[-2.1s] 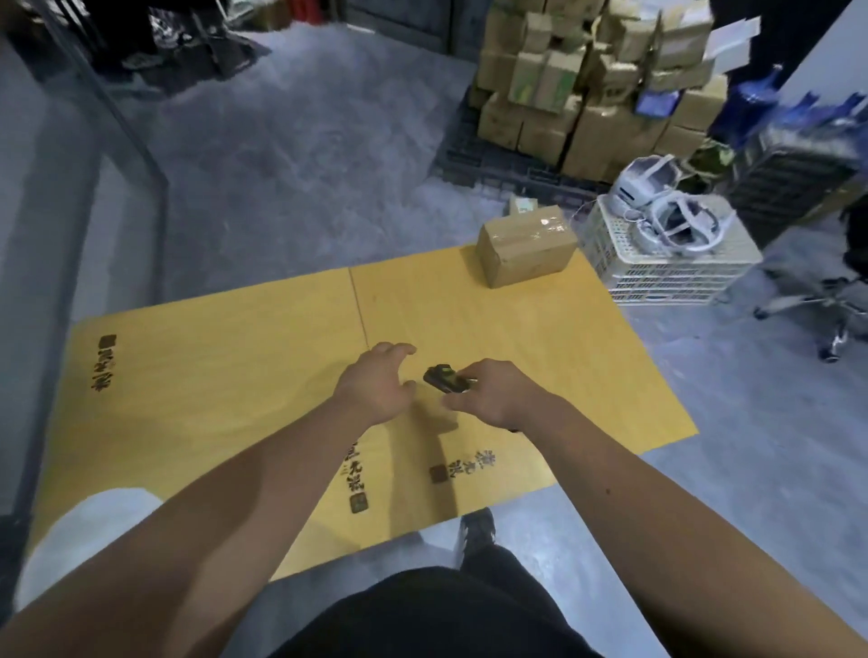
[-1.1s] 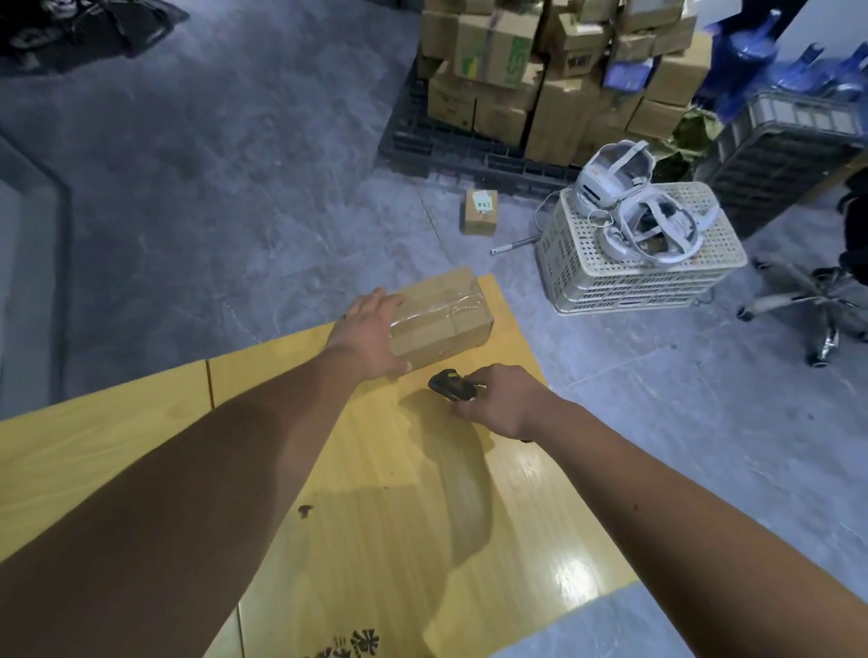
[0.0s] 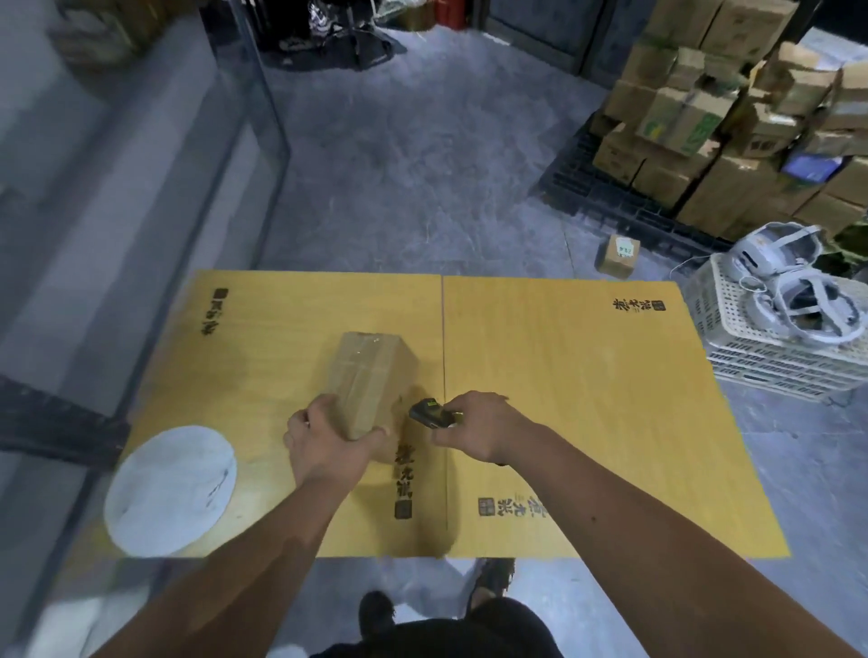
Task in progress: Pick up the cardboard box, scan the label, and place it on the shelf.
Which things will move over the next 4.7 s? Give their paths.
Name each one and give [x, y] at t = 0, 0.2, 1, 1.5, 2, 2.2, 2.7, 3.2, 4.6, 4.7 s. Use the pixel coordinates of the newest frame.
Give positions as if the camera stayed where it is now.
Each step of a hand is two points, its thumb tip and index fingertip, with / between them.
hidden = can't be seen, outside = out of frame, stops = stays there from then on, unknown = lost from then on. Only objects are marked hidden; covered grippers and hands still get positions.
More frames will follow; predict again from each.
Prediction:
taped cardboard box with white labels: [369, 388] [340, 405] [282, 422] [307, 410] [366, 429] [373, 430] [377, 437] [378, 441] outside outside
black handheld barcode scanner: [433, 414] [391, 440] [325, 470] [350, 472] [377, 475] [383, 470] [399, 478] [396, 497] outside outside
left hand: [382, 428]/[331, 398] [331, 442]/[299, 425] [244, 467]/[218, 437] [303, 457]/[272, 417] [351, 474]/[301, 415] [360, 482]/[310, 409] [363, 491]/[309, 408] [364, 499]/[307, 410] outside outside
right hand: [428, 429]/[442, 410] [383, 458]/[408, 428] [317, 495]/[347, 470] [340, 496]/[368, 465] [366, 497]/[390, 473] [374, 485]/[403, 472] [402, 489]/[439, 483] [401, 512]/[434, 500] outside/[87, 648] outside/[52, 657]

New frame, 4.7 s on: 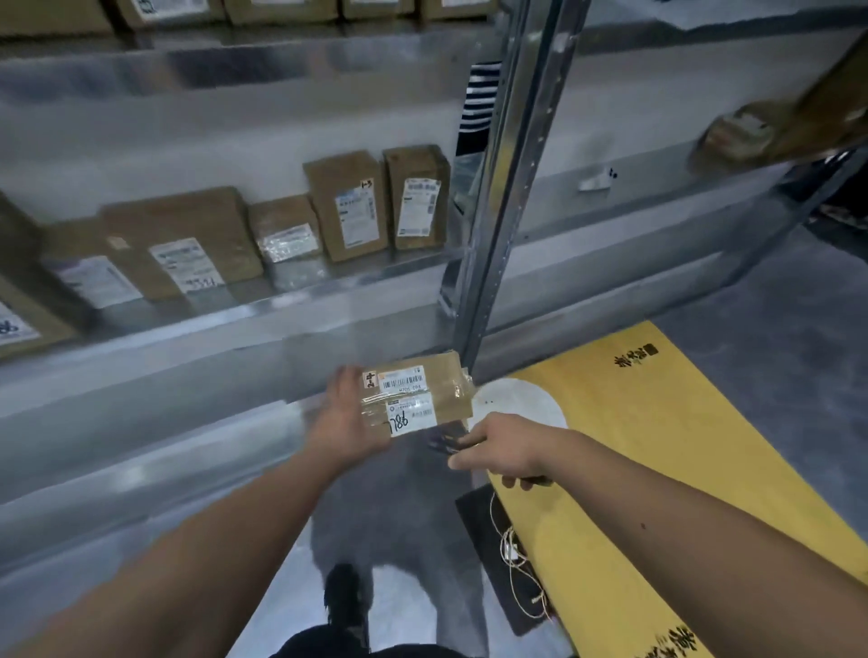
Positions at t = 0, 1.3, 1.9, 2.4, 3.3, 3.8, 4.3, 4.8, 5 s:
taped cardboard box with white labels: [412, 395] [411, 315] [411, 316] [414, 318] stops
black handheld barcode scanner: [448, 444] [433, 347] [433, 353] [430, 358] [399, 344] [408, 444] [275, 570] outside outside
left hand: [396, 442]/[365, 372] [406, 342]/[383, 303] [402, 345]/[390, 320] [403, 343]/[392, 319] [378, 343]/[363, 307] [343, 464]/[310, 412] outside/[110, 605] outside outside
right hand: [450, 457]/[458, 448] [435, 354]/[454, 349] [434, 360]/[454, 353] [432, 366]/[450, 360] [396, 358]/[422, 361] [398, 469]/[418, 453] [260, 612]/[296, 577] outside outside

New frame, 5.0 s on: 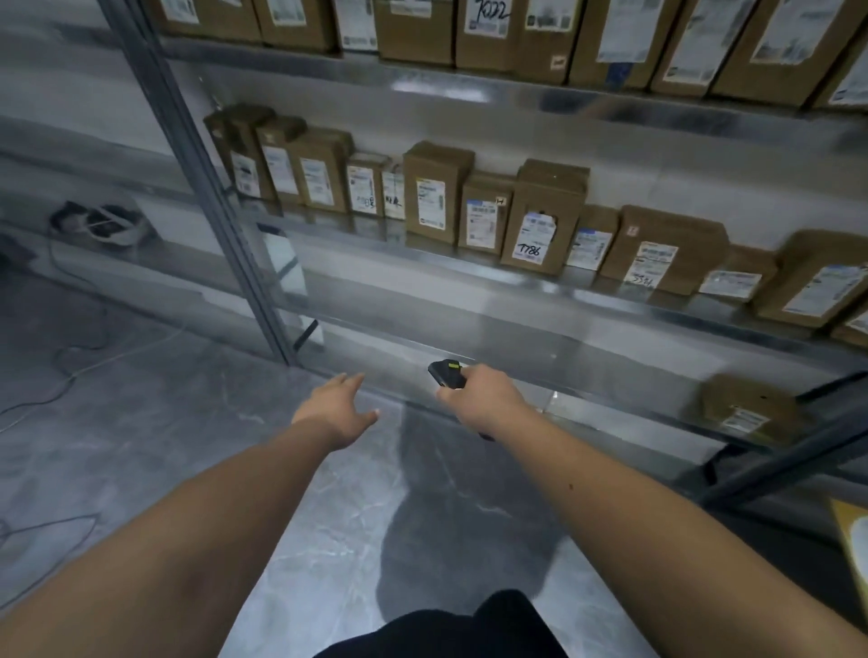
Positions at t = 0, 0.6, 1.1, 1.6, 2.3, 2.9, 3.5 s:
black handheld barcode scanner: [449, 374] [388, 298] [358, 256] [317, 254] [362, 289] [372, 295] [371, 297]
left hand: [381, 408]/[358, 370] [359, 310]/[346, 289] [328, 269]/[322, 256] [295, 274]/[302, 265] [340, 294]/[344, 286] stops
right hand: [439, 390]/[452, 393] [377, 303]/[393, 309] [349, 256]/[365, 262] [307, 255]/[316, 266] [351, 291]/[365, 298] [366, 299]/[380, 302] [364, 309]/[379, 304]

